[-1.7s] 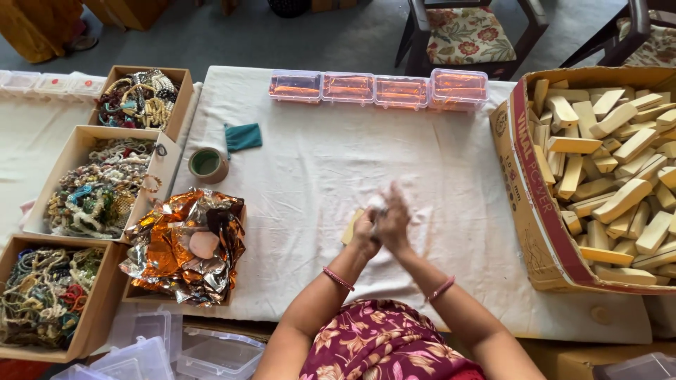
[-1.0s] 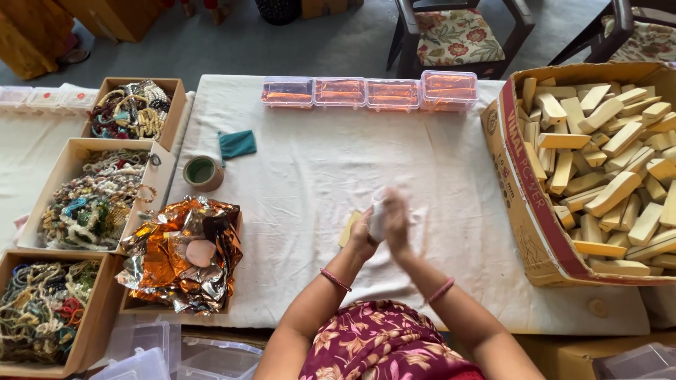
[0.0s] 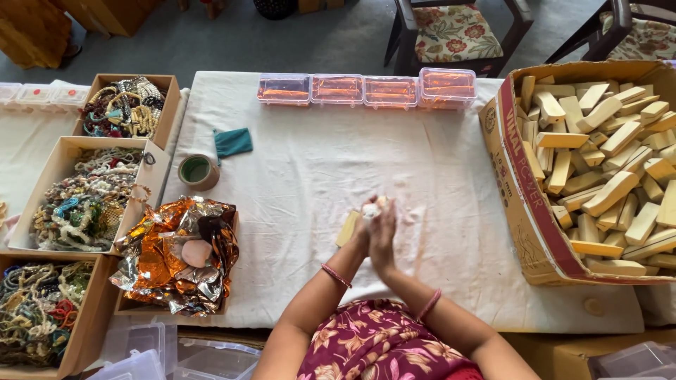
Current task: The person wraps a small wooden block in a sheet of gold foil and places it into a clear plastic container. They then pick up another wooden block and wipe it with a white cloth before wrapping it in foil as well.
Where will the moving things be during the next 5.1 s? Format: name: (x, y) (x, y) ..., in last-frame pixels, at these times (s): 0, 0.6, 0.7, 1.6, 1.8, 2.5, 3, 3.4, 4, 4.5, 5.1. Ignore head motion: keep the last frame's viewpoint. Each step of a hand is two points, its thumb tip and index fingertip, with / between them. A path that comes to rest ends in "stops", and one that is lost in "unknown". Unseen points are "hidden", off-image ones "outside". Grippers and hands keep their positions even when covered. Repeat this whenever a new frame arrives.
white wiping cloth: (371, 211) (358, 216) (387, 192) (381, 208) (367, 214) (378, 216) (392, 218) (393, 217) (390, 226) (389, 230) (354, 210)
small pale wooden block: (382, 202) (374, 218) (373, 221) (363, 204) (361, 201) (371, 204) (382, 214) (380, 214) (379, 216) (378, 221) (345, 187)
left hand: (370, 206)/(391, 205) (358, 192)/(379, 191) (359, 192)/(386, 193) (367, 202)/(376, 207) (351, 192)/(349, 197) (365, 244)/(355, 221) (298, 376)/(291, 360) (299, 375)/(294, 358) outside/(294, 363) (298, 370)/(283, 352) (345, 183)/(337, 172)
right hand: (381, 215)/(389, 198) (366, 213)/(374, 193) (381, 193)/(394, 177) (380, 214)/(385, 207) (368, 221)/(371, 212) (375, 217)/(377, 209) (385, 228)/(393, 210) (384, 231)/(394, 206) (387, 237)/(385, 215) (383, 241)/(385, 219) (358, 222)/(355, 204)

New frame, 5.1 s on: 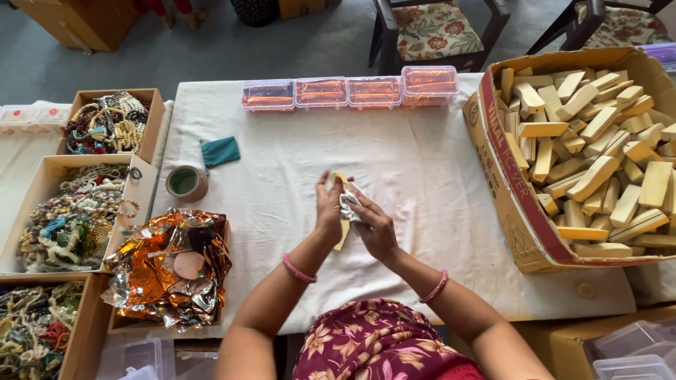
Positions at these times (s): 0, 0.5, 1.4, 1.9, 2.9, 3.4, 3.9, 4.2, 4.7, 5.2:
white wiping cloth: (350, 206) (365, 205) (397, 190) (387, 196) (366, 241) (368, 217) (374, 215) (369, 221) (368, 199) (378, 202)
small pale wooden block: (339, 184) (370, 197) (378, 232) (376, 233) (356, 201) (364, 214) (371, 227) (366, 206) (367, 215) (367, 225)
left hand: (339, 180)/(330, 170) (360, 196)/(364, 190) (383, 212)/(382, 207) (382, 212)/(385, 208) (361, 193)/(353, 181) (383, 220)/(390, 221) (381, 234)/(375, 221) (365, 208)/(363, 201) (362, 211)/(369, 200) (355, 201)/(373, 211)
right hand: (354, 217)/(350, 200) (363, 222)/(367, 197) (393, 198)/(399, 184) (384, 190)/(380, 190) (366, 224)/(359, 225) (373, 227)/(370, 220) (382, 221)/(381, 218) (369, 225)/(369, 219) (369, 210)/(365, 200) (377, 203)/(378, 200)

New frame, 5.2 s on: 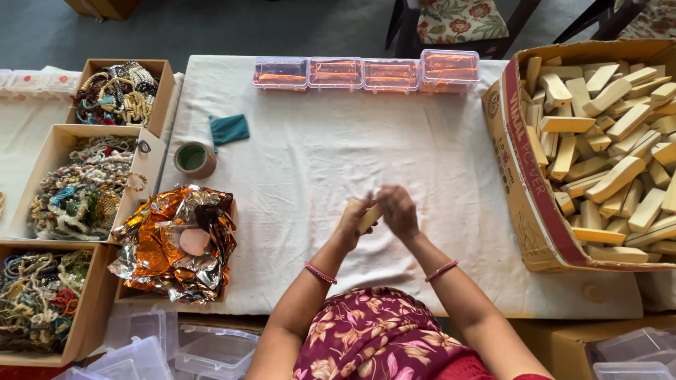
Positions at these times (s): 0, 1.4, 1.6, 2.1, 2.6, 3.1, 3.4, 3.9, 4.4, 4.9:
white wiping cloth: (381, 194) (377, 204) (397, 199) (379, 194) (380, 208) (387, 198) (374, 200) (398, 188) (392, 212) (403, 194)
small pale wooden block: (369, 217) (375, 185) (385, 199) (366, 204) (351, 208) (366, 206) (366, 215) (378, 213) (381, 198) (375, 200)
small pale wooden block: (352, 204) hidden hidden hidden hidden (375, 212) (376, 216) (379, 222) (369, 201) (363, 191)
left hand: (357, 192)/(376, 202) (368, 184)/(369, 170) (383, 192)/(386, 177) (378, 200)/(389, 194) (346, 194)/(357, 196) (350, 192)/(366, 190) (362, 196)/(374, 189) (381, 208)/(379, 193) (374, 221)/(366, 194) (377, 223)/(368, 194)
right hand: (380, 195)/(381, 192) (375, 205)/(382, 191) (394, 188)/(407, 170) (375, 197)/(385, 188) (380, 214)/(380, 204) (377, 194)/(385, 195) (369, 199)/(376, 177) (392, 188)/(399, 176) (396, 220)/(392, 204) (399, 202)/(403, 189)

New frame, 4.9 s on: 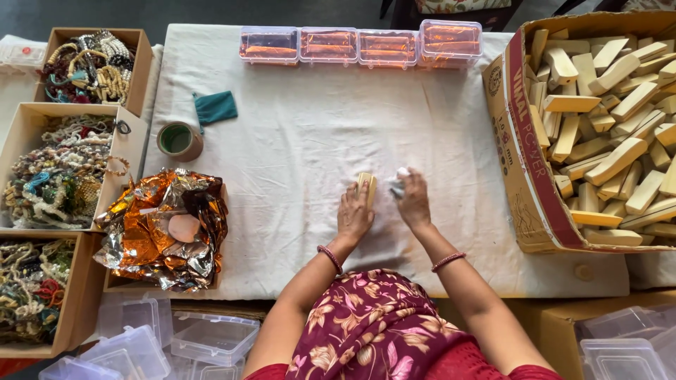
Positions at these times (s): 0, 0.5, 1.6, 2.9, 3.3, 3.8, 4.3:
white wiping cloth: (399, 183) (365, 192) (360, 190) (356, 202) (351, 202) (347, 203) (355, 202)
small pale wooden block: (370, 189) (342, 195) hidden (345, 208) (355, 200) (368, 189) hidden
left hand: (372, 212)/(363, 182) (348, 211)/(331, 180) (345, 207)/(339, 183) (341, 200)/(350, 213) stops
right hand: (395, 191)/(399, 177) (351, 204)/(346, 190) (355, 200)/(350, 184) (367, 208)/(354, 195) (358, 207)/(355, 189) (355, 209)/(341, 198) (360, 207)/(352, 194)

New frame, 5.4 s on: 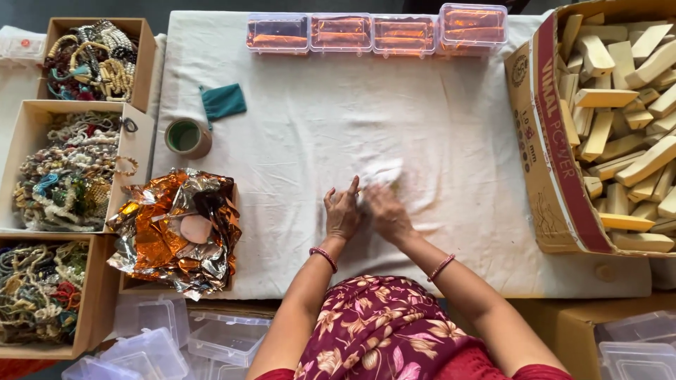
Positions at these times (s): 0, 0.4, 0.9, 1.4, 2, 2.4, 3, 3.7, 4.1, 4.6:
white wiping cloth: (381, 176) (376, 177) (399, 170) (384, 176) (379, 176) (386, 173) (383, 176) (386, 181) (378, 181) (367, 200)
small pale wooden block: hidden (390, 186) (368, 191) (379, 188) (393, 184) (368, 192) (369, 196) (364, 206) (372, 197) (382, 185)
left hand: (368, 211)/(356, 177) (366, 209)/(360, 185) (361, 207)/(355, 177) (366, 206)/(359, 186) (365, 205)/(360, 184) (368, 205)/(359, 182) (370, 205)/(362, 190) (358, 193)/(369, 208) stops
right hand: (378, 196)/(373, 186) (378, 196)/(367, 186) (388, 192)/(384, 178) (377, 197)/(369, 189) (374, 196)/(367, 187) (379, 191)/(374, 183) (392, 200)/(379, 191) (380, 196)/(374, 188) stops

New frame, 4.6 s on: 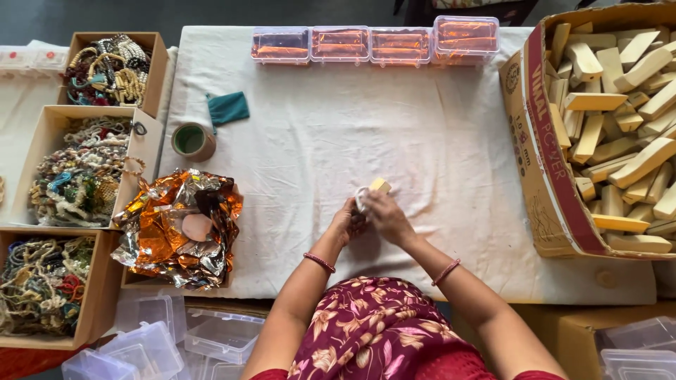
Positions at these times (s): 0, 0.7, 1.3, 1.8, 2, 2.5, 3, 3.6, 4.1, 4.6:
white wiping cloth: (362, 198) (370, 189) (359, 193) (416, 169) (409, 176) stops
small pale wooden block: (378, 187) (377, 177) (381, 185) (355, 194) (355, 194) (355, 194) (355, 194) (355, 194) (360, 192) (366, 190)
gold and silver foil sheet: hidden hidden hidden hidden hidden (182, 192) (185, 186) (242, 182) (326, 176) (317, 189)
left hand: (355, 196)/(364, 209) (368, 206)/(357, 188) (361, 214)/(353, 190) (331, 206)/(326, 199) (212, 208)/(211, 208) (207, 229)/(180, 216) (207, 225)/(178, 215) (203, 229)/(177, 218) (328, 181)/(325, 160) (342, 208)/(328, 173)
right hand: (375, 199)/(369, 196) (380, 190)/(380, 184) (365, 195)/(365, 184) (394, 168)/(407, 157) (346, 180)/(351, 163) (201, 213)/(189, 211) (203, 202)/(204, 204) (276, 173)/(274, 173) (368, 186)/(366, 186) (377, 203)/(372, 176)

